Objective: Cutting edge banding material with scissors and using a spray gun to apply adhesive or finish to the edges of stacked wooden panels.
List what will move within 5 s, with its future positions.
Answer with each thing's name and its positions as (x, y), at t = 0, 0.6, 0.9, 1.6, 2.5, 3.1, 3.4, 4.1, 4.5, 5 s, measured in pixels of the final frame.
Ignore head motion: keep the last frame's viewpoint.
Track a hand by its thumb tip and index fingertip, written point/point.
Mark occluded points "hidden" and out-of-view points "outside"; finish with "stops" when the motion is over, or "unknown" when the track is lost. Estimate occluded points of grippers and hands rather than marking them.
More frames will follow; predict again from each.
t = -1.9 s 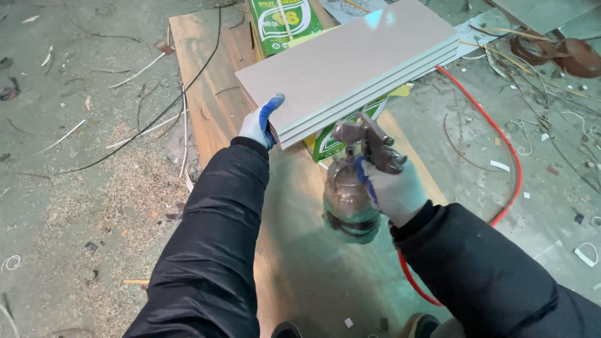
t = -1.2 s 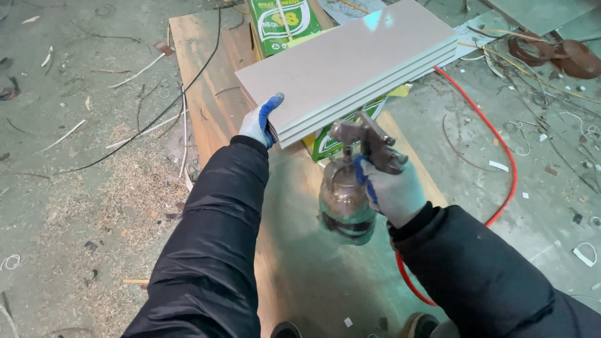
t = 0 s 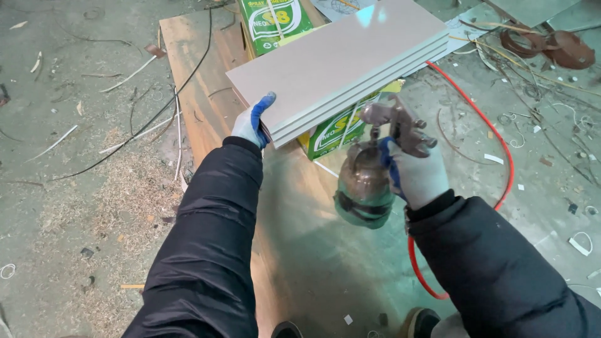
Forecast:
metal spray gun with cup and red hose: (374, 163) (342, 182) (352, 182) (340, 188) (349, 190) (346, 192) (377, 174) (382, 174) (379, 182) (371, 189)
right hand: (391, 139)/(398, 136) (355, 150)/(363, 146) (349, 162)/(357, 160) (352, 157)/(358, 158) (350, 181)/(355, 180) (344, 178)/(355, 174) (367, 159)/(377, 152) (374, 159)/(382, 140) (376, 162)/(382, 135) (374, 166)/(377, 129)

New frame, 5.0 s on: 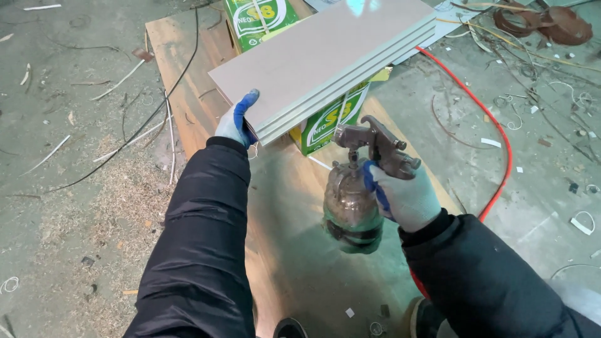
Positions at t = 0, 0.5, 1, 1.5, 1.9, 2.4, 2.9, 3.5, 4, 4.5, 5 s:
metal spray gun with cup and red hose: (360, 183) (391, 167) (409, 158) (380, 177) (400, 166) (436, 142) (437, 142) (440, 142) (444, 149) (487, 123) (462, 134)
left hand: (260, 90)/(259, 99) (260, 91)/(258, 99) (255, 93)/(255, 92) (255, 93)/(254, 92) (255, 92)/(255, 92) (255, 93)/(255, 93) (254, 92)/(255, 92) (253, 91)/(252, 89) (253, 93)/(250, 88) stops
right hand: (361, 160)/(363, 121) (388, 150)/(385, 102) (417, 144)/(423, 91) (386, 159)/(388, 109) (406, 149)/(412, 98) (452, 125)/(444, 81) (451, 122)/(442, 105) (455, 124)/(454, 77) (459, 134)/(465, 83) (508, 99)/(518, 65) (485, 116)/(483, 113)

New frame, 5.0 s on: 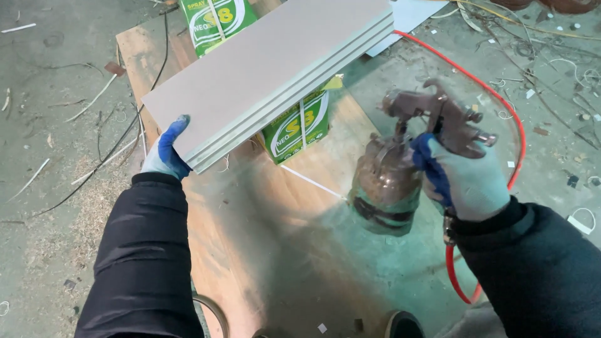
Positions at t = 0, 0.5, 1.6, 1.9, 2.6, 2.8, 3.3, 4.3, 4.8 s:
metal spray gun with cup and red hose: (401, 157) (393, 168) (423, 146) (434, 137) (447, 123) (421, 137) (443, 122) (440, 116) (439, 121)
right hand: (423, 135)/(421, 133) (408, 151)/(421, 93) (439, 124)/(445, 85) (448, 115)/(448, 102) (464, 98)/(461, 96) (437, 116)/(449, 59) (462, 97)/(461, 108) (461, 93)/(459, 105) (463, 93)/(462, 109)

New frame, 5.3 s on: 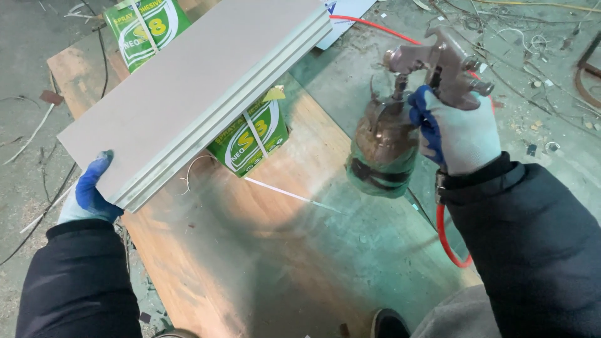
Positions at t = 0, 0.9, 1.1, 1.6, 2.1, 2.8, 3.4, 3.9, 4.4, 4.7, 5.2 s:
metal spray gun with cup and red hose: (402, 114) (407, 105) (416, 102) (406, 106) (348, 152) (327, 177) (278, 233) (267, 242) (269, 246) (271, 236) (263, 240)
left hand: (107, 158)/(111, 146) (107, 158)/(114, 142) (107, 157)/(114, 142) (107, 157)/(114, 141) (110, 155)/(114, 140) (108, 152)/(117, 140) (98, 159)/(124, 157) (101, 161)/(127, 162) stops
right hand: (422, 90)/(429, 81) (426, 79)/(425, 99) (436, 76)/(436, 98) (424, 79)/(423, 99) (361, 128)/(363, 72) (331, 156)/(328, 97) (281, 214)/(262, 161) (267, 226)/(253, 186) (264, 231)/(256, 166) (272, 219)/(254, 156) (251, 225)/(252, 155)

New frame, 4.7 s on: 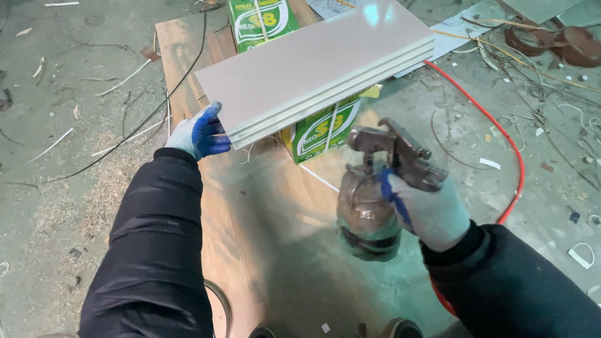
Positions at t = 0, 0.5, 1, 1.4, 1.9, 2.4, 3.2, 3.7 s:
metal spray gun with cup and red hose: (376, 190) (379, 185) (364, 191) (353, 197) (432, 154) (441, 158) (512, 201) (498, 232)
left hand: (218, 105)/(226, 116) (219, 105)/(226, 117) (218, 105)/(226, 117) (218, 106)/(226, 118) (218, 105)/(224, 118) (216, 103)/(218, 113) (173, 92)/(181, 93) (142, 115)/(147, 127)
right hand: (382, 174)/(382, 121) (380, 167)/(387, 117) (369, 174)/(371, 122) (357, 179)/(356, 149) (444, 130)/(441, 98) (452, 129)/(461, 89) (530, 192)/(532, 196) (512, 241)/(513, 246)

